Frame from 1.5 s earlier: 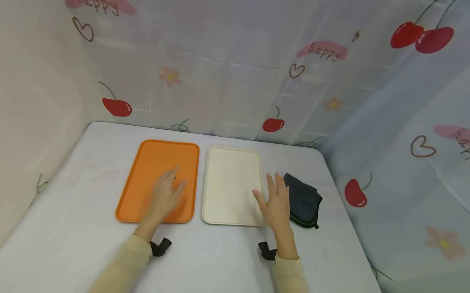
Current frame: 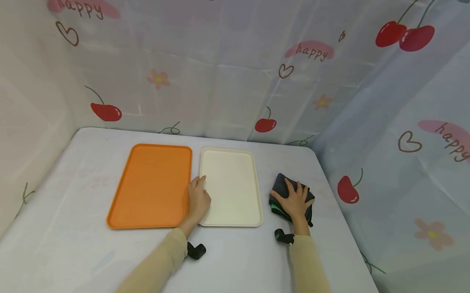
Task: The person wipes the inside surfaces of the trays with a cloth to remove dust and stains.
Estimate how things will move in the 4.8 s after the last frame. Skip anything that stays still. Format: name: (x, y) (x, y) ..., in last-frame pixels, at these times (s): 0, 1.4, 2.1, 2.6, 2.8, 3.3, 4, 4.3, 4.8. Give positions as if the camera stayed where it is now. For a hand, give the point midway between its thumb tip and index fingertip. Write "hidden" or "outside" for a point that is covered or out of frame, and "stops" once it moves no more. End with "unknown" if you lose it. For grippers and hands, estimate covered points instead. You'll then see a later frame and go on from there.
cream plastic tray: (231, 187) (235, 187) (236, 187) (237, 184) (238, 183) (237, 180) stops
dark gray and green cloth: (291, 199) (289, 199) (289, 199) (295, 190) (295, 183) (286, 170) (275, 164) (273, 164) (270, 164)
left hand: (207, 184) (208, 181) (208, 179) (209, 177) (209, 177) (206, 175) stops
right hand: (281, 185) (280, 185) (281, 184) (294, 175) (294, 167) (283, 151) (272, 140) (271, 140) (267, 140)

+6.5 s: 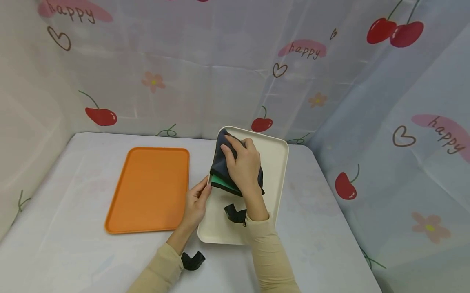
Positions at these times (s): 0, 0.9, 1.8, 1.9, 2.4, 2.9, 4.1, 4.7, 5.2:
cream plastic tray: (244, 186) (240, 183) (234, 180) (234, 180) (234, 180) (235, 180) (238, 182) stops
dark gray and green cloth: (234, 167) (248, 166) (272, 175) (274, 175) (275, 175) (272, 177) (240, 176) (225, 179) (225, 179)
left hand: (213, 179) (208, 178) (203, 175) stops
right hand: (226, 141) (243, 139) (272, 148) (273, 149) (273, 149) (271, 149) (243, 151) (214, 156) (213, 155)

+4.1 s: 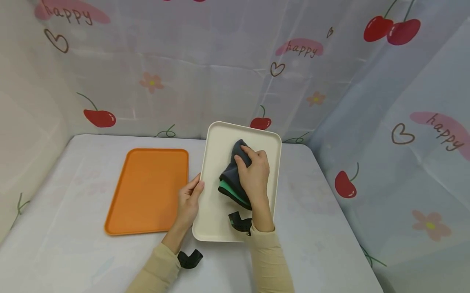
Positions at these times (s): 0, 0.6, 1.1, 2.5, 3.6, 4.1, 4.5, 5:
cream plastic tray: (237, 181) (239, 182) (237, 180) (227, 174) (229, 174) (230, 175) (232, 176) (234, 177)
dark gray and green cloth: (239, 176) (223, 179) (224, 179) (255, 183) (251, 185) (236, 186) (224, 188) (216, 193)
left hand: (206, 176) (205, 176) (203, 175) (192, 171) (194, 171) (196, 171) (199, 172) (200, 173)
right hand: (241, 151) (212, 156) (211, 155) (259, 156) (255, 157) (235, 159) (217, 162) (203, 168)

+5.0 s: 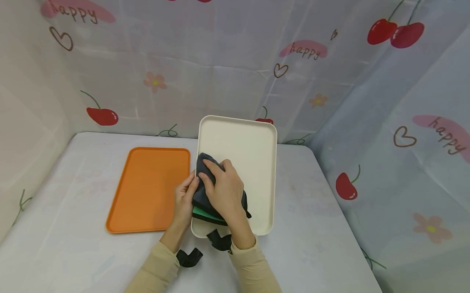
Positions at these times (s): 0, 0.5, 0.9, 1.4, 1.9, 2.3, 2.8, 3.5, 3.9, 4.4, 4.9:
dark gray and green cloth: (217, 192) (217, 193) (225, 194) (247, 193) (258, 195) (258, 196) (256, 199) (235, 203) (218, 209) stops
right hand: (204, 167) (204, 168) (214, 169) (242, 167) (259, 168) (260, 169) (258, 171) (230, 175) (205, 183) (201, 185) (202, 186)

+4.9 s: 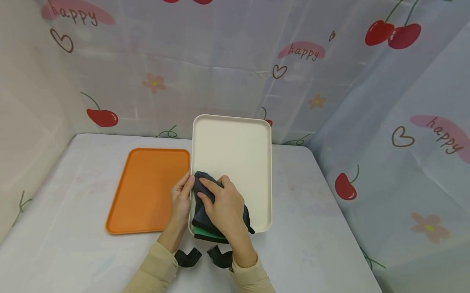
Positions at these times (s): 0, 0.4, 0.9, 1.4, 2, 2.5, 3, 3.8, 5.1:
dark gray and green cloth: (218, 211) (227, 211) (244, 209) (259, 211) (256, 213) (251, 215) (235, 221) (212, 232) (218, 232)
right hand: (201, 186) (211, 186) (235, 182) (257, 183) (255, 184) (249, 187) (228, 191) (194, 206) (203, 206)

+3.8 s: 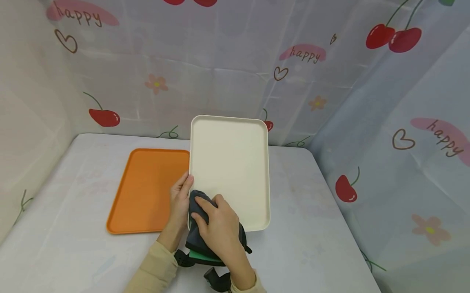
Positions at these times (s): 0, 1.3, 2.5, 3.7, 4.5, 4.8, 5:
dark gray and green cloth: (213, 233) (219, 233) (259, 233) (239, 234) (212, 246) (209, 249) (209, 249)
right hand: (196, 206) (204, 206) (259, 203) (235, 205) (196, 219) (191, 223) (191, 223)

